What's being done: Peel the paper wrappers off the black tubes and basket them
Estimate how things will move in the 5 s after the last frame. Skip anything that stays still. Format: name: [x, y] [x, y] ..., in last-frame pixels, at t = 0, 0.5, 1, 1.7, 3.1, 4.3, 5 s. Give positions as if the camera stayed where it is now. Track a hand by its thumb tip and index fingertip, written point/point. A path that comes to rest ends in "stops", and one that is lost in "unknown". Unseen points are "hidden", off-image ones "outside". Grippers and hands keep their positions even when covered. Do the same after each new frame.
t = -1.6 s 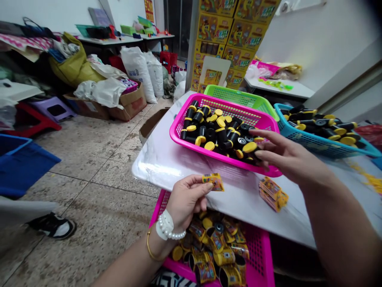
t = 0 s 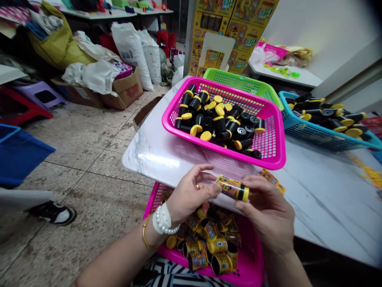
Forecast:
yellow printed wrapper sleeve: [229, 187] [226, 190] [224, 195] [232, 211] hidden hidden hidden
black tube with yellow cap: [238, 191] [231, 193] [231, 198] [236, 215] hidden hidden hidden
yellow printed wrapper sleeve: hidden hidden hidden hidden [265, 177] [231, 197] [223, 195]
left hand: [223, 187]/[215, 170] [235, 184]/[230, 182] [239, 198]/[232, 195] [234, 203]/[231, 213] [229, 218]/[226, 218] [229, 197]/[228, 197] [217, 203]/[221, 192]
right hand: [234, 201]/[244, 189] [236, 203]/[242, 186] [235, 207]/[233, 189] [244, 220]/[245, 212] [273, 183]/[270, 184] [237, 193]/[235, 207] [228, 192]/[228, 205]

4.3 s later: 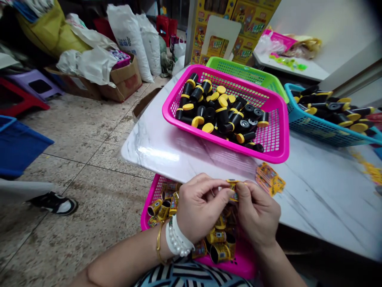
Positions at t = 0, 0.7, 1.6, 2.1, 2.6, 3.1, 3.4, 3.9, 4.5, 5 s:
yellow printed wrapper sleeve: [232, 190] [224, 187] [198, 166] [202, 157] [210, 160] [204, 177] [214, 183] [222, 189] [221, 192] [221, 188]
black tube with yellow cap: hidden hidden [210, 127] [226, 157] [224, 161] [213, 179] [221, 186] [226, 190] [225, 193] [224, 189]
left hand: [230, 189]/[229, 189] [218, 195]/[222, 184] [198, 162]/[196, 166] [201, 154]/[198, 158] [208, 155]/[206, 162] [217, 185]/[216, 178] [230, 185]/[227, 184] [228, 196]/[228, 187] [230, 199]/[234, 192] [223, 188]/[221, 187]
right hand: [238, 186]/[235, 199] [229, 185]/[228, 197] [215, 128]/[204, 134] [229, 164]/[231, 147] [223, 166]/[227, 155] [219, 189]/[219, 173] [231, 197]/[233, 176] [229, 195]/[231, 190] [228, 200]/[229, 193] [223, 202]/[229, 190]

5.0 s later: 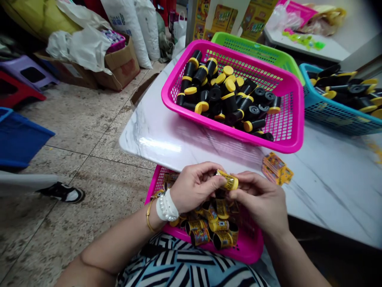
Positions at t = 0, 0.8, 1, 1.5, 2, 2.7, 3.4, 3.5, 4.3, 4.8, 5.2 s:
yellow printed wrapper sleeve: [225, 179] [232, 210] [222, 211] [216, 199] hidden hidden hidden hidden hidden hidden hidden
black tube with yellow cap: [229, 181] [235, 213] [222, 212] [216, 200] hidden hidden hidden hidden hidden hidden hidden
yellow printed wrapper sleeve: hidden hidden hidden [272, 161] [231, 186] [230, 183] [230, 181] [230, 180] [221, 176] [210, 171] [209, 164]
left hand: [228, 180]/[226, 178] [233, 191]/[226, 207] [226, 192]/[219, 210] [218, 197]/[215, 196] [231, 173]/[230, 180] [229, 174]/[226, 175] [221, 169]/[218, 177] [220, 170]/[218, 179] [222, 180]/[221, 186] [205, 171]/[205, 173] [207, 162]/[202, 163]
right hand: [228, 194]/[234, 182] [237, 216]/[238, 208] [228, 229]/[225, 222] [278, 163]/[274, 166] [236, 182]/[236, 170] [223, 183]/[228, 192] [237, 172]/[235, 188] [237, 172]/[234, 187] [227, 176]/[226, 189] [245, 140]/[242, 144] [236, 122]/[241, 111]

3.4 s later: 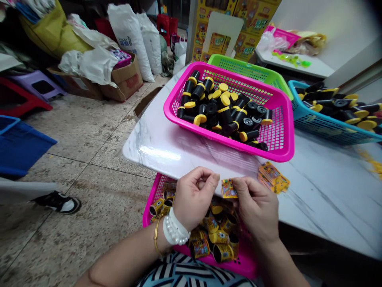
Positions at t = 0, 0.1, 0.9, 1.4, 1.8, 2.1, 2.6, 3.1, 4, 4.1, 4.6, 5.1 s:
yellow printed wrapper sleeve: [229, 188] [228, 187] [220, 182] [209, 178] [208, 172] [214, 168] [217, 169] [217, 175] [221, 191] [225, 192] [222, 193] [230, 216]
black tube with yellow cap: hidden hidden hidden hidden [233, 126] [245, 161] [238, 172] [232, 178] [227, 194] [230, 194] [228, 196] [232, 219]
left hand: [219, 176]/[217, 184] [218, 177]/[216, 186] [221, 187]/[219, 193] [204, 178]/[205, 180] [206, 169]/[202, 170] [210, 165]/[209, 168] [214, 167]/[209, 169] [215, 168]/[214, 175] [233, 196]/[232, 185] [231, 191]/[229, 184] [233, 198]/[228, 192] [230, 199]/[227, 211]
right hand: [234, 179]/[233, 195] [235, 179]/[232, 194] [226, 183]/[225, 196] [240, 149]/[238, 152] [233, 132]/[237, 122] [251, 164]/[251, 149] [240, 177]/[236, 165] [234, 182]/[226, 162] [237, 205]/[235, 190] [239, 202]/[236, 188] [234, 208]/[234, 191] [236, 223]/[235, 212]

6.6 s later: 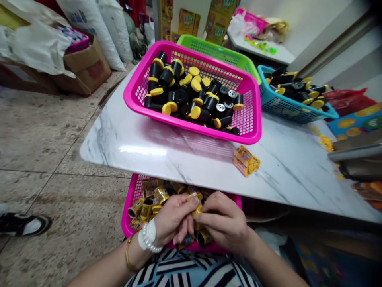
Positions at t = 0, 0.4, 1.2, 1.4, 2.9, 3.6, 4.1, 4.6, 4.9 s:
yellow printed wrapper sleeve: [196, 206] [190, 202] hidden hidden hidden hidden hidden hidden hidden
black tube with yellow cap: [197, 208] [190, 201] hidden hidden hidden hidden hidden hidden hidden
yellow printed wrapper sleeve: hidden hidden hidden hidden [210, 179] [209, 180] [203, 191] [197, 204] [201, 196]
stack of flat yellow wrappers: [246, 161] [246, 161] [237, 165] [241, 162] [233, 169] [232, 169] [231, 170] [235, 172] [235, 172]
left hand: [200, 198]/[197, 216] [195, 200]/[186, 208] [181, 193]/[172, 195] [180, 194]/[172, 192] [212, 186]/[213, 200] [207, 185]/[212, 198] [205, 189]/[208, 201] [200, 199]/[197, 205] [187, 192]/[187, 199]
right hand: [207, 217]/[197, 219] [253, 153]/[254, 151] [236, 176]/[243, 155] [232, 182]/[232, 164] [217, 189]/[213, 186] [218, 188]/[214, 185] [213, 190]/[210, 178] [214, 208]/[210, 191] [208, 192]/[209, 203]

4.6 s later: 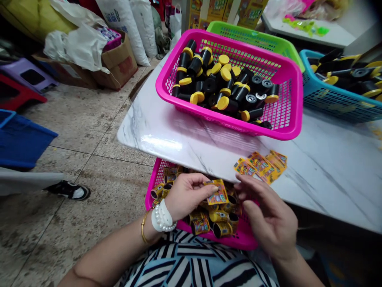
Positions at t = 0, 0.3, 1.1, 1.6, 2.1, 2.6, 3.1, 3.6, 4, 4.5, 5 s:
yellow printed wrapper sleeve: [217, 192] [223, 185] [216, 179] [198, 174] [202, 165] [211, 160] [209, 163] [212, 166] [206, 173] [209, 184] [210, 191]
black tube with yellow cap: hidden hidden hidden hidden [258, 106] [235, 162] [230, 163] [227, 169] [222, 177] [216, 186] [216, 193]
left hand: [221, 188]/[217, 194] [211, 178]/[209, 186] [210, 188]/[207, 186] [199, 170]/[197, 179] [203, 161]/[202, 167] [213, 157]/[207, 163] [211, 158]/[206, 166] [208, 160]/[210, 169] [217, 185]/[215, 166] [222, 189]/[222, 178] [218, 191]/[216, 187]
right hand: [235, 199]/[232, 182] [230, 182]/[230, 193] [223, 184]/[221, 191] [232, 160]/[229, 166] [256, 117]/[252, 109] [232, 165]/[236, 152] [228, 163]/[235, 157] [222, 177]/[235, 164] [221, 189]/[230, 170] [226, 196]/[226, 184] [221, 203]/[220, 187]

